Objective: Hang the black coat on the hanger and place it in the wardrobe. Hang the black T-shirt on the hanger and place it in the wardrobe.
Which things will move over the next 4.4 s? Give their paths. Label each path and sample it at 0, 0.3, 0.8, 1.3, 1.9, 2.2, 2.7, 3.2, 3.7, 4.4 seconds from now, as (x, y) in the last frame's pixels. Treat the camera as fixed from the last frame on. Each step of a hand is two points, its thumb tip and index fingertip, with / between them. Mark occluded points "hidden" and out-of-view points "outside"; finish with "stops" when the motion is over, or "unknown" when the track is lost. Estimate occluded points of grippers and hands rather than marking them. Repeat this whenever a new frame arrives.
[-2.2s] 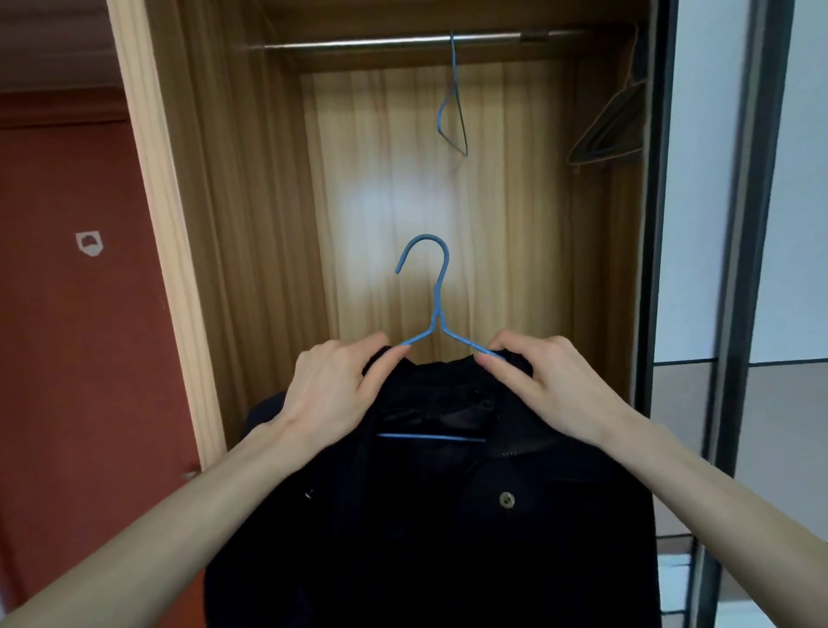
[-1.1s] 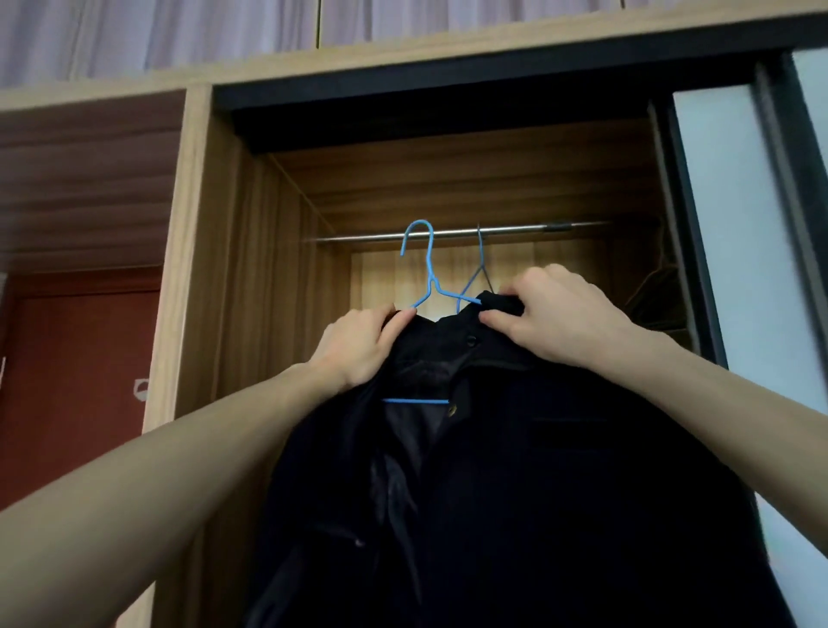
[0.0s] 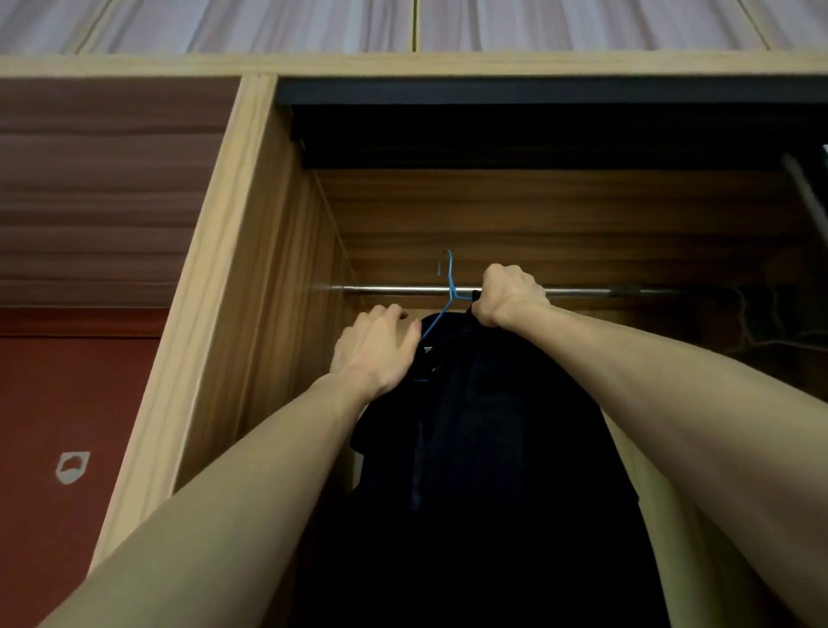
black coat: (479, 479) (476, 466) (480, 486) (486, 521) outside outside outside outside outside hidden
blue wire hanger: (452, 300) (452, 308) (446, 326) (440, 328) (437, 337) (437, 337) (437, 337) hidden hidden hidden
left hand: (417, 317)/(404, 315) (424, 326)/(410, 316) (426, 353)/(413, 347) (419, 356)/(409, 350) (433, 457)/(426, 429) (411, 536)/(404, 476) outside unknown
right hand: (478, 306)/(485, 297) (470, 315)/(476, 305) (458, 338)/(466, 330) (463, 365)/(474, 332) (496, 459)/(504, 383) (555, 603)/(561, 465) unknown

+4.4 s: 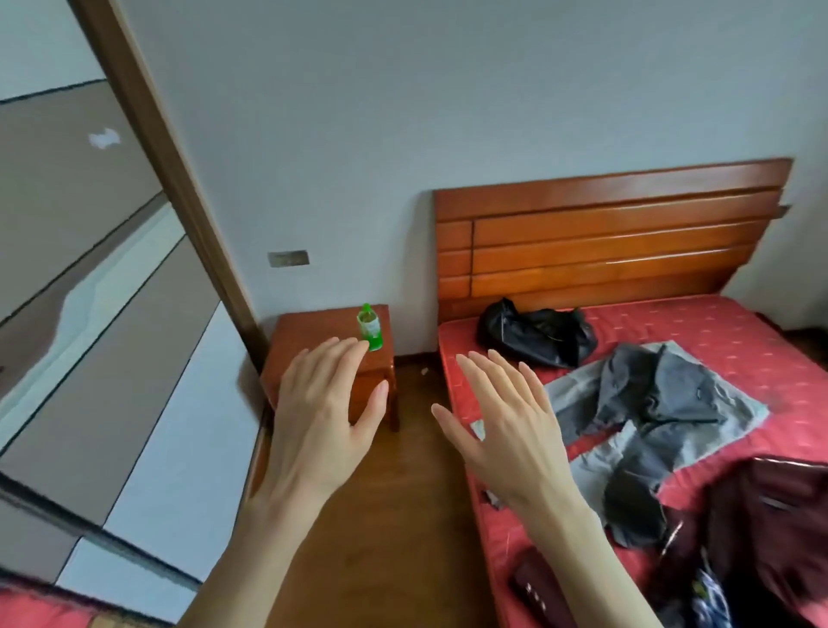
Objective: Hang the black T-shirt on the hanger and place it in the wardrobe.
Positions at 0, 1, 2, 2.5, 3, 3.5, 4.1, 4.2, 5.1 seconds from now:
maroon jacket with black printed lining: (744, 544) (744, 544) (744, 544) (744, 544) (744, 544) outside outside outside outside
left hand: (384, 383)/(364, 344) (639, 429)/(653, 402) (784, 551)/(794, 541) (725, 605)/(740, 606) outside outside (741, 609)/outside (750, 603)/(770, 625) outside
right hand: (440, 404)/(462, 359) (712, 490)/(788, 495) outside outside outside outside outside outside outside

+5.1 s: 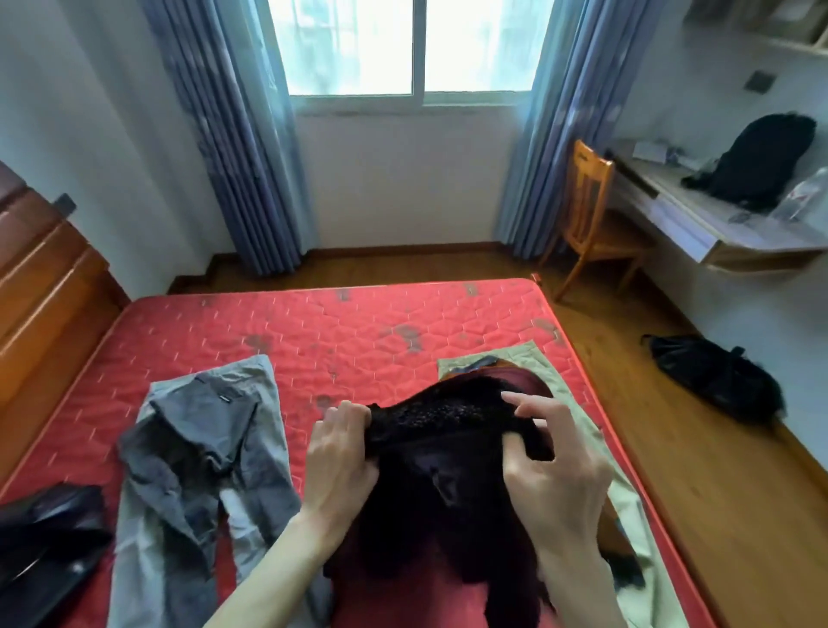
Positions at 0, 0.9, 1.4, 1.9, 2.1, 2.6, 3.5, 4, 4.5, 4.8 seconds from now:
maroon jacket with black printed lining: (446, 479) (449, 477) (450, 474) (446, 476) (429, 476) (423, 464) (466, 514) outside hidden hidden
left hand: (359, 463)/(369, 427) (327, 417)/(336, 384) (342, 394)/(363, 375) (405, 371)/(371, 382) (400, 353)/(367, 379) (400, 324)/(358, 366) (397, 350)/(354, 383) (767, 498)/(657, 491) unknown
right hand: (519, 431)/(518, 404) (578, 375)/(587, 358) (591, 372)/(611, 361) (570, 410)/(541, 393) (536, 457)/(528, 437) (503, 417)/(507, 409) (593, 437)/(610, 426) outside unknown

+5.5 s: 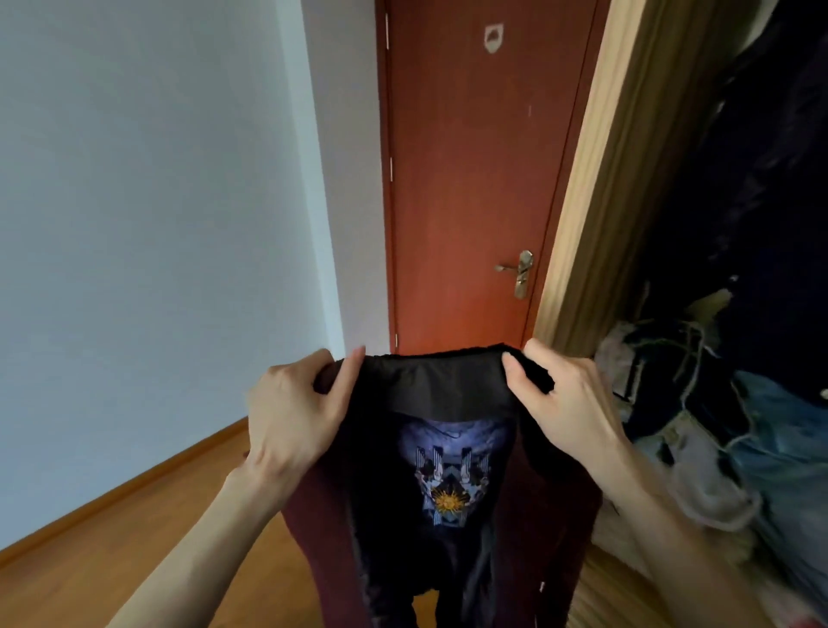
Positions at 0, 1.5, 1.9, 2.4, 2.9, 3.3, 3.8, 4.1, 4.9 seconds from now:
maroon jacket with black printed lining: (440, 492) outside outside outside outside outside outside outside (692, 246)
left hand: (359, 347)/(312, 397) outside outside outside outside outside outside outside outside/(786, 43)
right hand: (510, 356)/(545, 377) outside outside outside outside outside outside outside outside

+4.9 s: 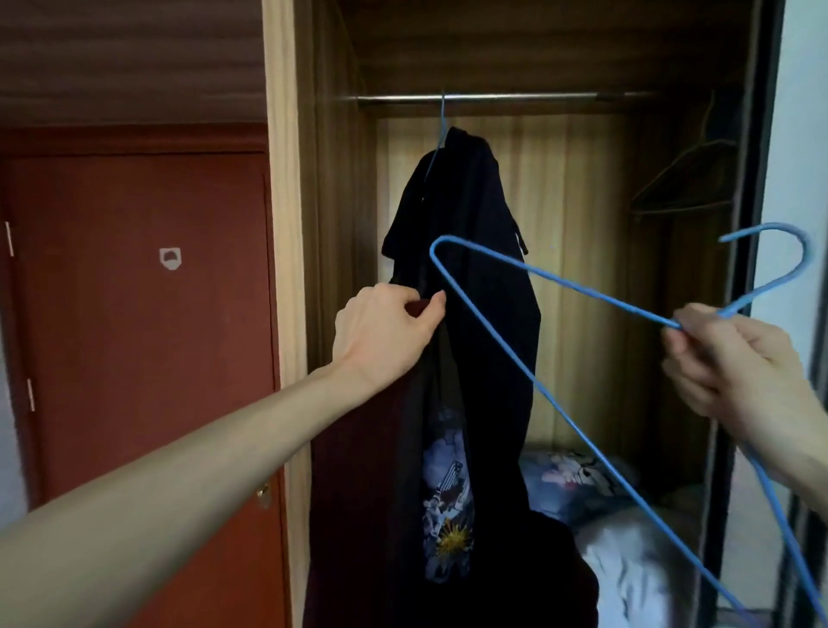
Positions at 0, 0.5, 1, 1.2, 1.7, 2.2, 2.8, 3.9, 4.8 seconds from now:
maroon jacket with black printed lining: (414, 499) (401, 556) (436, 582) (446, 575) (479, 608) (486, 618) (481, 615) outside outside
blue wire hanger: (660, 388) (650, 467) (639, 498) (650, 489) (577, 512) (593, 527) (579, 517) (443, 524) (503, 470)
left hand: (440, 286)/(410, 331) (440, 327)/(404, 369) (476, 355)/(433, 394) (486, 359)/(448, 386) (554, 413)/(496, 435) (550, 464)/(517, 462) (538, 459)/(490, 450) (413, 492)/(376, 479) (453, 439)/(414, 459)
right hand: (675, 312)/(686, 361) (622, 382)/(652, 434) (587, 415)/(618, 467) (599, 411)/(626, 460) (538, 445)/(548, 493) (563, 453)/(568, 504) (537, 529)/(545, 523) (623, 546)/(591, 515) (602, 462)/(578, 439)

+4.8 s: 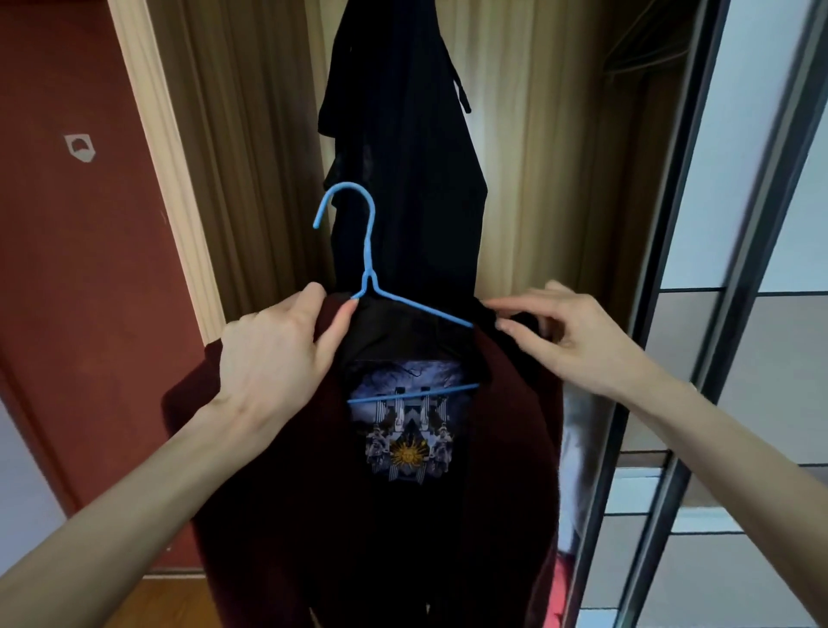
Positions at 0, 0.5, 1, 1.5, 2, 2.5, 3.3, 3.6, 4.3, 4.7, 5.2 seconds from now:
maroon jacket with black printed lining: (382, 473) (389, 490) (451, 497) (464, 490) (461, 482) (530, 420) (636, 255) (644, 193) (626, 122) (586, 111) (557, 77)
blue wire hanger: (382, 324) (410, 342) (457, 336) (474, 334) (470, 349) (515, 290) (615, 129) (609, 42) outside outside outside
left hand: (348, 304)/(310, 326) (388, 321)/(351, 339) (386, 338)/(381, 297) (422, 316)/(397, 334) (433, 336)/(397, 349) (474, 278)/(441, 297) (569, 111)/(558, 132) (568, 43)/(561, 64) (509, 53)/(493, 56) outside/(508, 2) outside
right hand: (500, 320)/(484, 302) (432, 350)/(442, 341) (490, 319)/(503, 319) (524, 358)/(523, 331) (527, 375)/(524, 355) (597, 312)/(602, 309) (701, 102)/(716, 110) outside outside outside outside

